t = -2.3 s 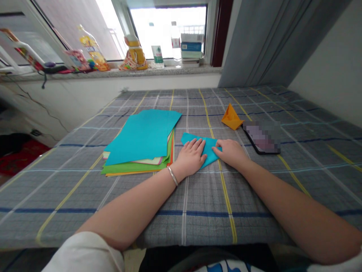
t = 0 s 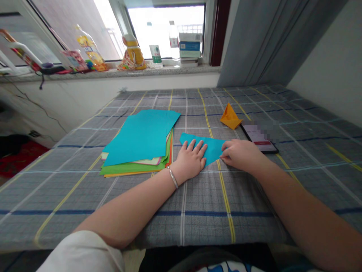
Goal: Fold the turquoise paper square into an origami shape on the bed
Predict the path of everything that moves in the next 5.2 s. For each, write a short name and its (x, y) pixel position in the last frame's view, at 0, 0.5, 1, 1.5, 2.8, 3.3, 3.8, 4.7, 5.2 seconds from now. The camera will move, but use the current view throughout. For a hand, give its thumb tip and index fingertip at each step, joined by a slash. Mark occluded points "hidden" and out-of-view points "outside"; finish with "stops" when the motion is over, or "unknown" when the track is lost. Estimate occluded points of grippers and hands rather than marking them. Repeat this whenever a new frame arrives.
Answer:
folded turquoise paper: (207, 150) (208, 150) (208, 149) (206, 150) (205, 143) (205, 142) (205, 140) (201, 130) (206, 138)
left hand: (206, 159)/(207, 146) (211, 162)/(207, 145) (211, 163)/(207, 146) (203, 168)/(201, 144) (206, 153)/(203, 153) (209, 151)/(206, 152) (202, 144)/(201, 146) (190, 136)/(190, 136) (203, 149)/(204, 150)
right hand: (224, 156)/(225, 160) (229, 154)/(230, 158) (232, 152)/(234, 154) (226, 152)/(233, 155) (212, 150)/(210, 151) (212, 149)/(209, 150) (222, 144)/(217, 143) (230, 137)/(229, 130) (211, 149)/(210, 151)

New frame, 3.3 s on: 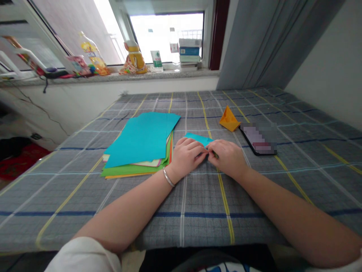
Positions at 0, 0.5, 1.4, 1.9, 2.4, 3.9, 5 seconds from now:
folded turquoise paper: (205, 144) (204, 142) (200, 132) (205, 140) (204, 142) (202, 140) (201, 145)
left hand: (208, 153)/(205, 154) (201, 146)/(201, 148) (190, 138)/(190, 139) (203, 151)/(203, 152) (199, 150)/(199, 151) (188, 138)/(188, 140) (185, 132)/(182, 133)
right hand: (211, 151)/(208, 152) (221, 145)/(216, 145) (228, 139)/(227, 132) (210, 151)/(209, 153) (213, 149)/(210, 151) (214, 151)/(212, 150) (222, 135)/(224, 125)

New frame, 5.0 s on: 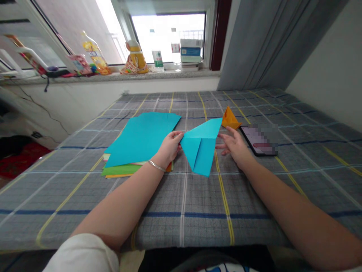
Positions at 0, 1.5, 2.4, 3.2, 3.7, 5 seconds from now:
folded turquoise paper: (201, 145) (211, 162) (208, 163) (207, 160) stops
left hand: (186, 132)/(183, 133) (203, 167)/(210, 154) (204, 181)/(207, 156) (200, 175)/(210, 162) (202, 173)/(206, 166) (193, 151)/(190, 153)
right hand: (222, 136)/(225, 126) (222, 152)/(224, 152) (216, 180)/(207, 161) (216, 175)/(209, 165) (218, 169)/(208, 168) (219, 153)/(221, 152)

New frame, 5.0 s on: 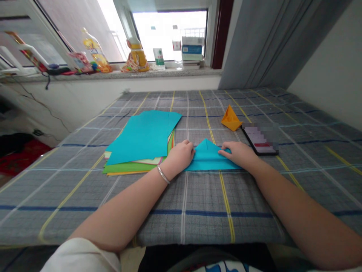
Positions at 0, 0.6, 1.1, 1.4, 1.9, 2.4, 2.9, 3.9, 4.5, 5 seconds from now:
left hand: (193, 150)/(191, 151) (203, 153)/(207, 147) (210, 157)/(207, 143) (211, 157)/(208, 143) (213, 159)/(207, 142) (211, 158)/(206, 142) (209, 160)/(205, 140) (188, 160)/(188, 142) (181, 162)/(184, 142) (179, 154)/(186, 144)
right hand: (219, 152)/(221, 151) (219, 152)/(221, 151) (220, 152)/(222, 150) (220, 151)/(222, 150) (220, 151)/(219, 147) (213, 162)/(212, 166) (216, 162)/(216, 165) unknown

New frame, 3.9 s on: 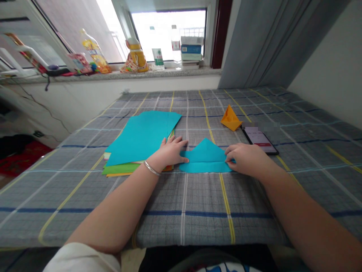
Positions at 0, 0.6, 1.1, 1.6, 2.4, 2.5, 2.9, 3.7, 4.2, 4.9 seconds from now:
folded turquoise paper: (207, 157) (207, 157) (208, 158) (208, 157) (208, 157) (208, 157) (209, 157) (215, 143) (215, 142) (211, 141)
left hand: (187, 161)/(188, 142) (181, 162)/(184, 142) (179, 155)/(186, 144) (209, 157)/(205, 141) (187, 160)/(193, 146) (184, 161)/(191, 146) (178, 158)/(191, 147) (206, 156)/(210, 143) (206, 156)/(210, 151) (191, 147)/(194, 147)

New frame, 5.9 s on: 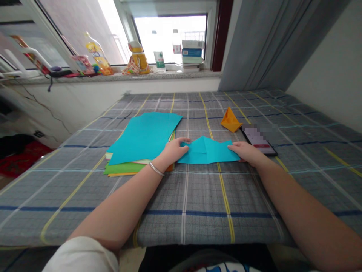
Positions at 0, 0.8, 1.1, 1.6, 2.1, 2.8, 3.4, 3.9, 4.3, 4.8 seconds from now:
left hand: (186, 147)/(190, 140) (205, 157)/(204, 144) (202, 161)/(204, 147) (205, 168)/(206, 153) (199, 156)/(194, 156) (196, 150)/(192, 150) (207, 155)/(210, 147) (208, 153)/(210, 144) (207, 152)/(208, 142) (206, 152)/(207, 142)
right hand: (226, 148)/(230, 153) (209, 159)/(206, 145) (213, 162)/(211, 145) (215, 167)/(209, 159) (218, 154)/(216, 153) (216, 149)/(219, 147) (217, 148)/(219, 147) (226, 149)/(233, 151) (224, 147)/(221, 144) (210, 156)/(208, 159)

